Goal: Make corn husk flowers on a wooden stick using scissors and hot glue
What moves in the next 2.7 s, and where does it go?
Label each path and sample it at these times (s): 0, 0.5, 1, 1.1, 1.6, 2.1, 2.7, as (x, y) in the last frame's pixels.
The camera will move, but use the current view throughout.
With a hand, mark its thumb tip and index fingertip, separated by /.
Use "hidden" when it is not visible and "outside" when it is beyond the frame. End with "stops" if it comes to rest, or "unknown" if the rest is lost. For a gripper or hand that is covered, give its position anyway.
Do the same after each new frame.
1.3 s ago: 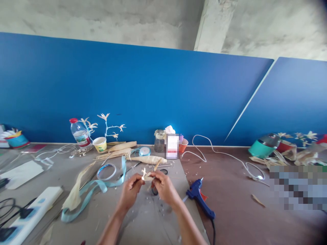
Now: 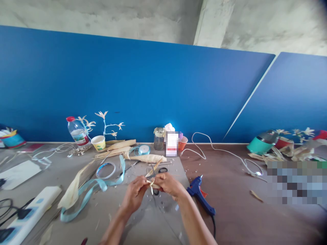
corn husk flower on a stick: (151, 185) (152, 186) (140, 176) (139, 175) (141, 176) (144, 179) (137, 175)
thin corn husk strip: (155, 178) (157, 188) (156, 167) (153, 166) (147, 174) (147, 177) (156, 208)
left hand: (149, 184)/(150, 190) (148, 185)/(151, 191) (137, 178)/(140, 182) (136, 177)/(138, 182) (136, 178)/(139, 179) (137, 180)/(141, 181) (134, 178)/(136, 179)
right hand: (151, 179)/(158, 188) (153, 178)/(161, 189) (163, 165)/(157, 173) (157, 168)/(151, 174) (147, 172)/(145, 184) (147, 171)/(153, 188) (149, 172)/(143, 202)

